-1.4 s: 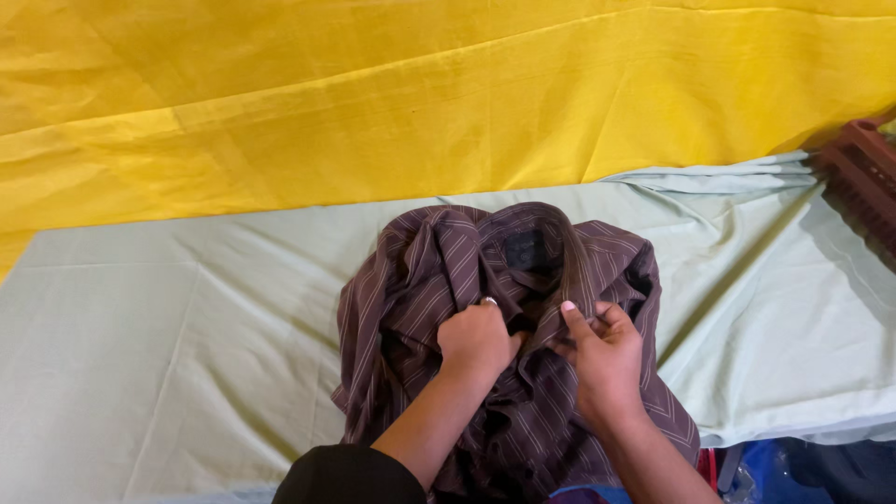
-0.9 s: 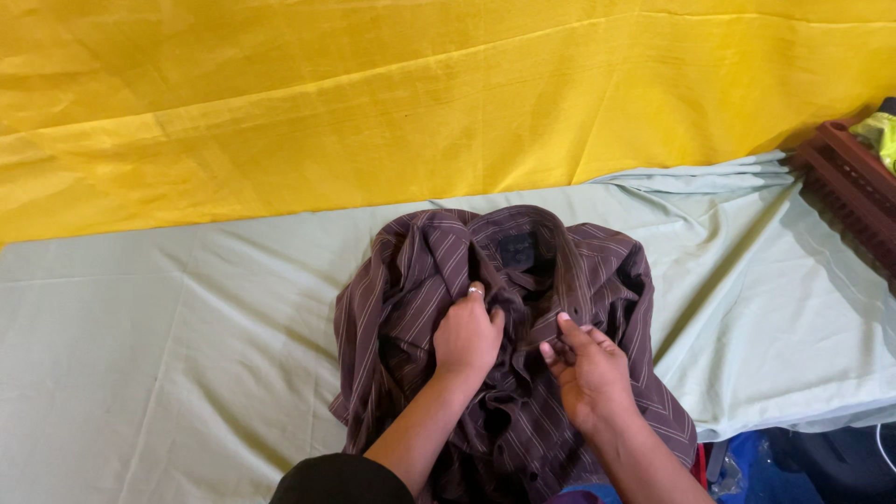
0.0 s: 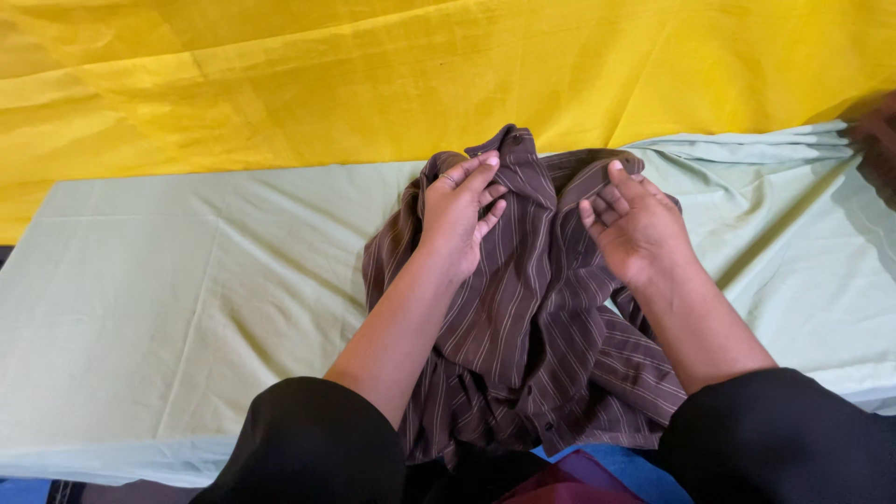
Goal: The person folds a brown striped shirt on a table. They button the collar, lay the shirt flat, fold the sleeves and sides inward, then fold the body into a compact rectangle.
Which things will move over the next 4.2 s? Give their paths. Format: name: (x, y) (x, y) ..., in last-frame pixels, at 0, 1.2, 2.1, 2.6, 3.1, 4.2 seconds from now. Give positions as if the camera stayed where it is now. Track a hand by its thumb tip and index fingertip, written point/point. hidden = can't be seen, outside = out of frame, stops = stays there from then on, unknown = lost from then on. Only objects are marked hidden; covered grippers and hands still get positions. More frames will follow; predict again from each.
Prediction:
brown striped shirt: (529, 308) (524, 331) (546, 321) (544, 330) (552, 335) (558, 336)
left hand: (491, 167)/(496, 160) (525, 303)/(515, 296) (576, 278)/(570, 285) (531, 272)/(521, 256) (542, 280)/(537, 277) (560, 293)/(550, 280)
right hand: (616, 163)/(617, 171) (574, 303)/(573, 304) (575, 286)/(568, 289) (567, 284)/(569, 286) (560, 290)/(560, 293) (569, 299)/(572, 294)

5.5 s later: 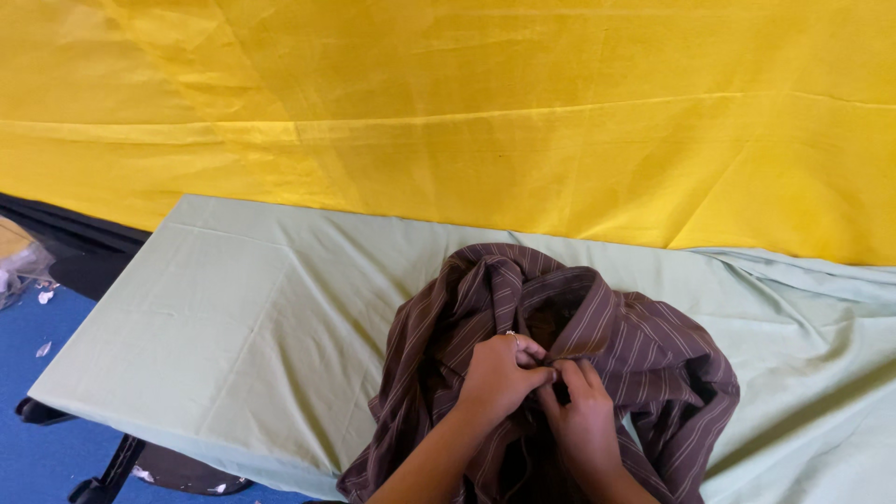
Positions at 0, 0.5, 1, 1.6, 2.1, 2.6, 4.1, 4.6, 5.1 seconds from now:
left hand: (552, 375)/(542, 357) (530, 374)/(528, 362) (530, 380)/(534, 363) (522, 377)/(520, 366) (525, 384)/(518, 367) (523, 381)/(518, 366) (528, 381)/(531, 370) (534, 375)/(528, 360) (547, 369)/(542, 350)
right hand: (542, 382)/(553, 369) (537, 391)/(543, 381) (534, 394)/(541, 381) (531, 396)/(537, 382) (536, 393)/(542, 381) (536, 391)/(539, 381) (546, 386)/(554, 383) (543, 374)/(551, 359) (563, 355)/(558, 346)

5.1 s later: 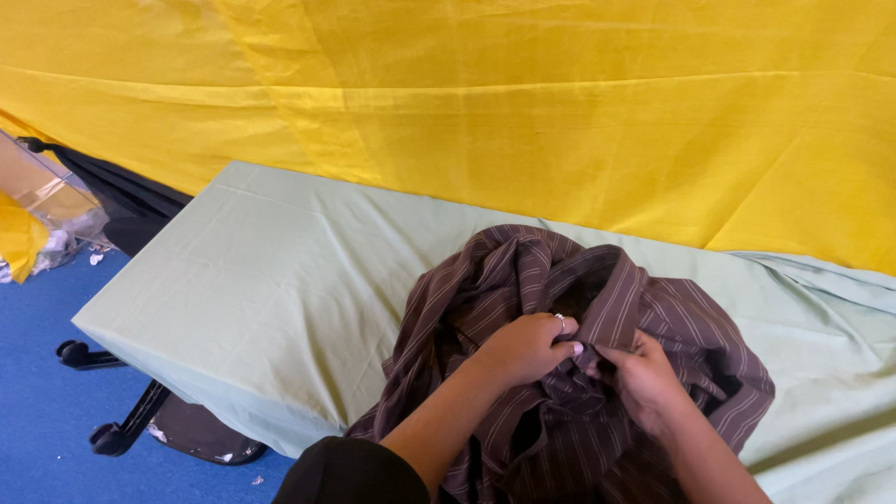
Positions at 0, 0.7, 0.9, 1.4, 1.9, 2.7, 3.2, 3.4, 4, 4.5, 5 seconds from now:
brown striped shirt: (571, 375) (564, 374) (563, 375) (555, 389) (551, 384) (533, 375) (543, 360) (558, 329) (543, 357) (530, 370) (550, 400)
left hand: (582, 348)/(577, 331) (589, 339)/(573, 324) (586, 340)/(571, 321) (514, 296)/(522, 284) (504, 267)/(505, 216) (467, 227)/(478, 216) (497, 227)/(494, 214) (507, 157)/(501, 146) (558, 220)/(555, 200) (526, 284)/(539, 260) (442, 324)/(465, 290)
right hand: (598, 342)/(593, 333) (604, 331)/(606, 334) (598, 334)/(607, 323) (600, 346)/(596, 350) (654, 281)/(664, 265) (610, 296)/(640, 269) (639, 253)/(670, 242) (664, 200)/(702, 192) (598, 243)/(602, 260) (645, 269)/(626, 257) (693, 272)/(662, 266)

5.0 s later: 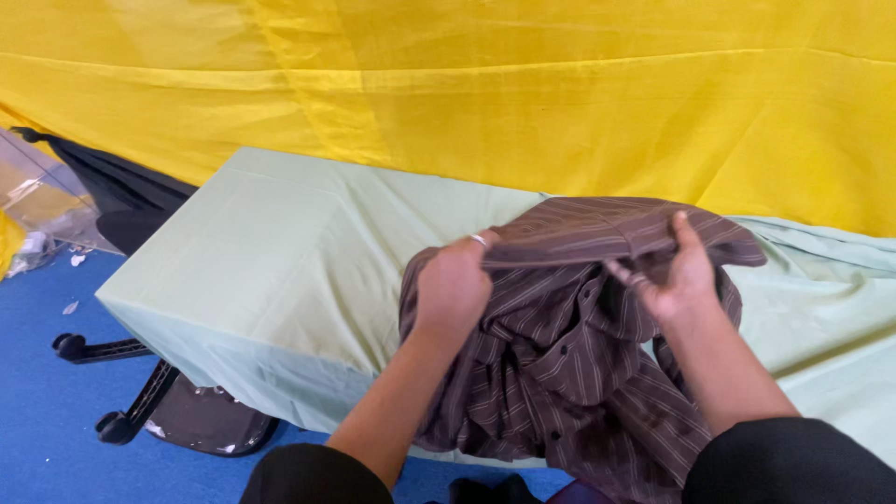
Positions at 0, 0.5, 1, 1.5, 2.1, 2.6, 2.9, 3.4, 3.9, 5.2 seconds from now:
brown striped shirt: (567, 336) (595, 351) (602, 370) (613, 339) (613, 332) (556, 273) (529, 294) (547, 310) (543, 273) (514, 245)
left hand: (475, 268)/(495, 238) (601, 394)/(611, 367) (640, 384)/(644, 351) (536, 382)/(500, 329) (506, 339)/(491, 338) (456, 190)/(462, 174) (485, 201)/(472, 175) (523, 267)/(498, 234) (519, 249)/(542, 262) (438, 227)/(429, 211)
right hand: (681, 224)/(654, 224) (611, 277)/(596, 283) (612, 289)/(596, 288) (731, 221)/(708, 217) (750, 203)/(729, 202) (674, 233)/(655, 234) (614, 301)/(636, 313) (624, 293)/(645, 290) (574, 170)/(559, 166) (655, 204)/(633, 195)

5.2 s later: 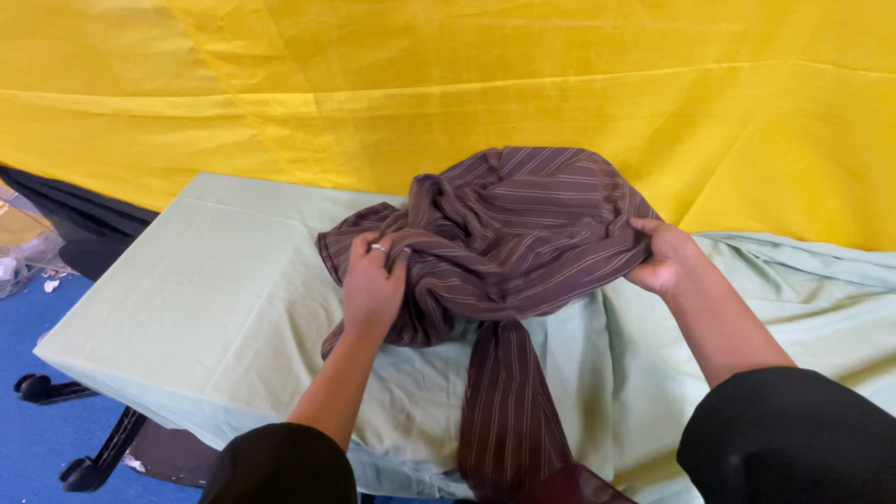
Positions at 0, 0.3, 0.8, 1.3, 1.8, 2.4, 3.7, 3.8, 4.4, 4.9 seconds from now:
brown striped shirt: (490, 266) (500, 260) (523, 288) (523, 301) (530, 292) (537, 239) (540, 262) (539, 257) (534, 255) (530, 258)
left hand: (407, 252)/(397, 234) (395, 259)/(398, 231) (528, 370)/(513, 338) (588, 337)/(596, 349) (448, 343)/(396, 307) (371, 210)/(357, 193) (523, 236)/(498, 224) (513, 233)/(489, 222) (559, 251)/(539, 237) (569, 275)/(554, 261)
right hand: (634, 220)/(612, 211) (667, 209)/(641, 201) (671, 244)/(625, 240) (616, 319)/(592, 319) (700, 333)/(686, 319) (747, 278)/(730, 238) (733, 340)/(689, 344) (733, 337)/(687, 338) (716, 342)/(682, 336) (706, 371)/(649, 361)

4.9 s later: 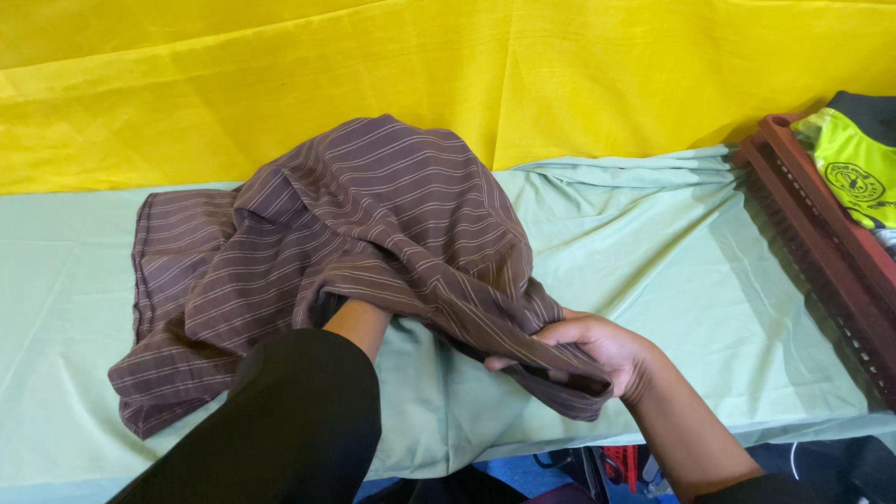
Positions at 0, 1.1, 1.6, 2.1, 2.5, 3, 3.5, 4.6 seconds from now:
brown striped shirt: (364, 249) (387, 269) (378, 253) (391, 278) (389, 294) (381, 333) (396, 325) (357, 347)
left hand: (418, 253)/(404, 240) (472, 299)/(437, 259) (446, 243)/(414, 224) (365, 243)/(359, 238) (207, 283)/(240, 259) (46, 425)/(74, 406) (162, 372)/(130, 356) (98, 422)/(90, 413)
right hand: (536, 340)/(491, 337) (558, 300)/(548, 307) (561, 317)/(542, 295) (573, 317)/(562, 314) (582, 355)/(574, 351) (669, 384)/(648, 391) (651, 444)/(635, 428) (584, 462)/(628, 422)

